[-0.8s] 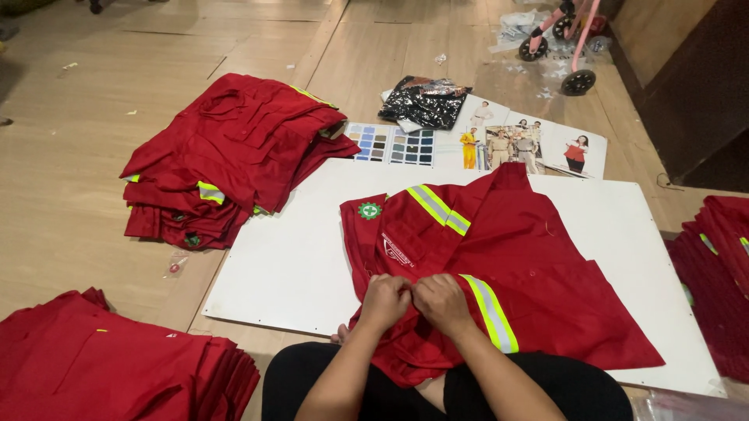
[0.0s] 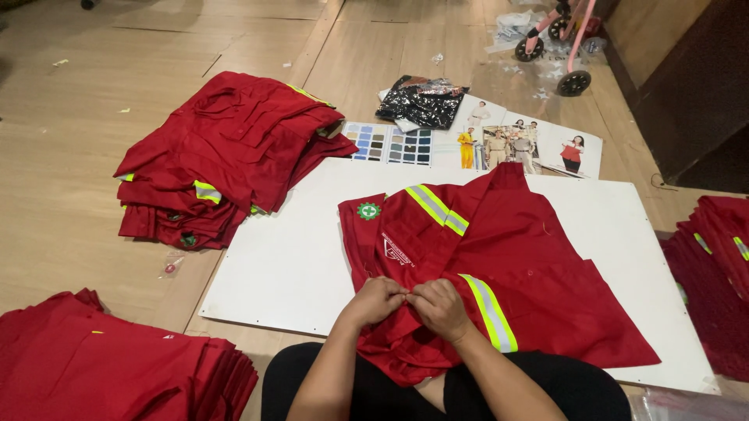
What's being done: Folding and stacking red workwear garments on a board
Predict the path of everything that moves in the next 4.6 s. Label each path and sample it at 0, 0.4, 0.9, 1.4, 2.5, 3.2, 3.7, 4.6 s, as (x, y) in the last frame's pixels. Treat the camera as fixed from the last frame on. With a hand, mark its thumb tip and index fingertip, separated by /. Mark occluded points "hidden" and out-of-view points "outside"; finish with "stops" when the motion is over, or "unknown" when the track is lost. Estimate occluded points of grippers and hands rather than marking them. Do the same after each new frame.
left hand: (404, 298)/(408, 296) (408, 289)/(407, 285) (389, 273)/(392, 296) (393, 275)/(388, 274) (434, 293)/(417, 295) (413, 291)/(410, 293) (423, 294)/(419, 295) (394, 273)/(395, 277)
right hand: (409, 299)/(412, 300) (413, 292)/(413, 291) (433, 273)/(433, 272) (431, 276)/(430, 275) (419, 283)/(428, 277) (427, 272)/(432, 272) (420, 277)/(428, 269) (416, 283)/(412, 279)

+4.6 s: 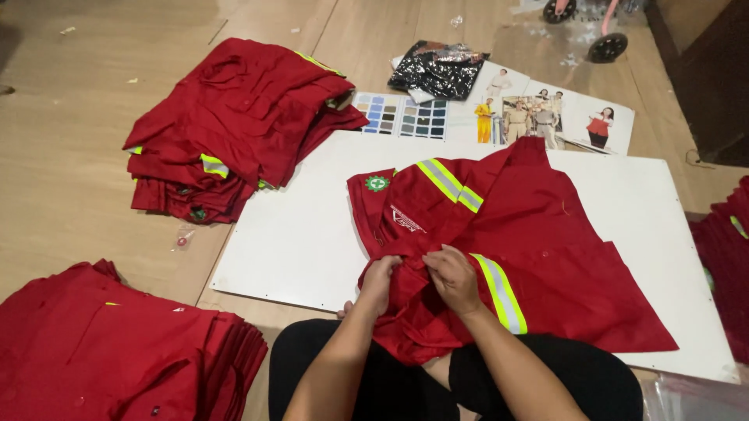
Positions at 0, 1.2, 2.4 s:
red work shirt with reflective stripes: (506, 251) (494, 248) (487, 250)
left hand: (404, 253)/(404, 256) (360, 244)/(346, 239) (370, 243)/(361, 241)
right hand: (426, 264)/(422, 260) (409, 241)/(416, 238) (380, 253)/(381, 250)

